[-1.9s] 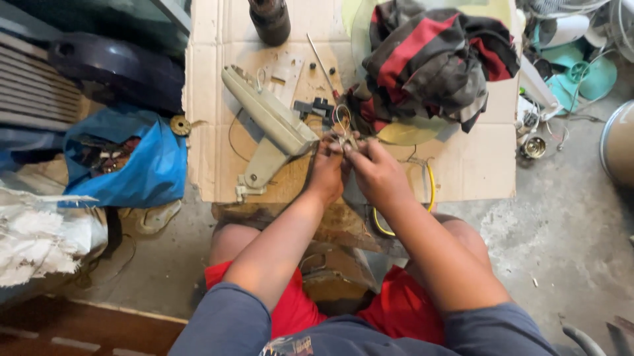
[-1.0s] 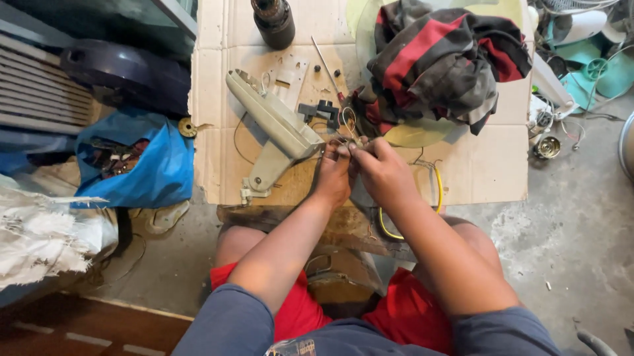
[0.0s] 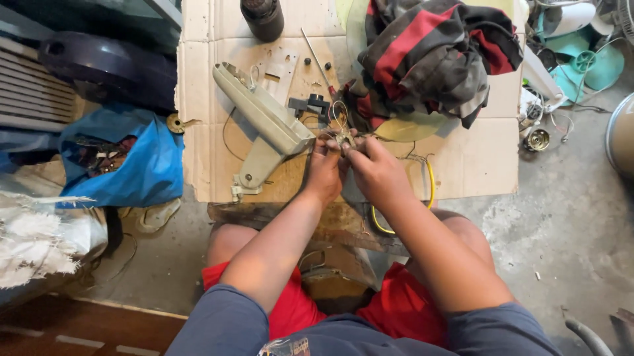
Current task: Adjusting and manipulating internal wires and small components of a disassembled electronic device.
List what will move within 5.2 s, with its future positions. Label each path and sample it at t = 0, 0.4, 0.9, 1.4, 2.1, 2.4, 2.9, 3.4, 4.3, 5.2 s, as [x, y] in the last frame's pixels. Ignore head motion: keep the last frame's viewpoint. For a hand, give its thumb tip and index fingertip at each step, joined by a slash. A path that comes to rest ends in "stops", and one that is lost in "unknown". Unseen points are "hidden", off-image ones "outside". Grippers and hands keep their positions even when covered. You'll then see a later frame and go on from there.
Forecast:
small cream rotary switch with wires: [345, 139] [344, 141] [343, 139] [340, 143] [336, 149] [334, 150] [342, 203] [336, 221] [336, 196] [342, 201]
thin dark metal tool: hidden hidden hidden [396, 134] [392, 138] [386, 141] [370, 196] [360, 224] [352, 220] hidden
left hand: [330, 141]/[336, 133] [331, 143]/[335, 135] [335, 140]/[337, 137] [321, 145]/[333, 131] [313, 143]/[330, 134] [314, 143]/[328, 134] [323, 199]/[339, 185] [323, 209]/[347, 218] [325, 185]/[334, 169] [352, 185]/[344, 183]
right hand: [349, 152]/[344, 153] [351, 154]/[343, 150] [350, 154]/[344, 147] [383, 124]/[383, 124] [380, 130]/[383, 126] [377, 136]/[377, 129] [366, 201]/[363, 191] [359, 230]/[359, 225] [350, 219]/[344, 216] [350, 234]/[344, 228]

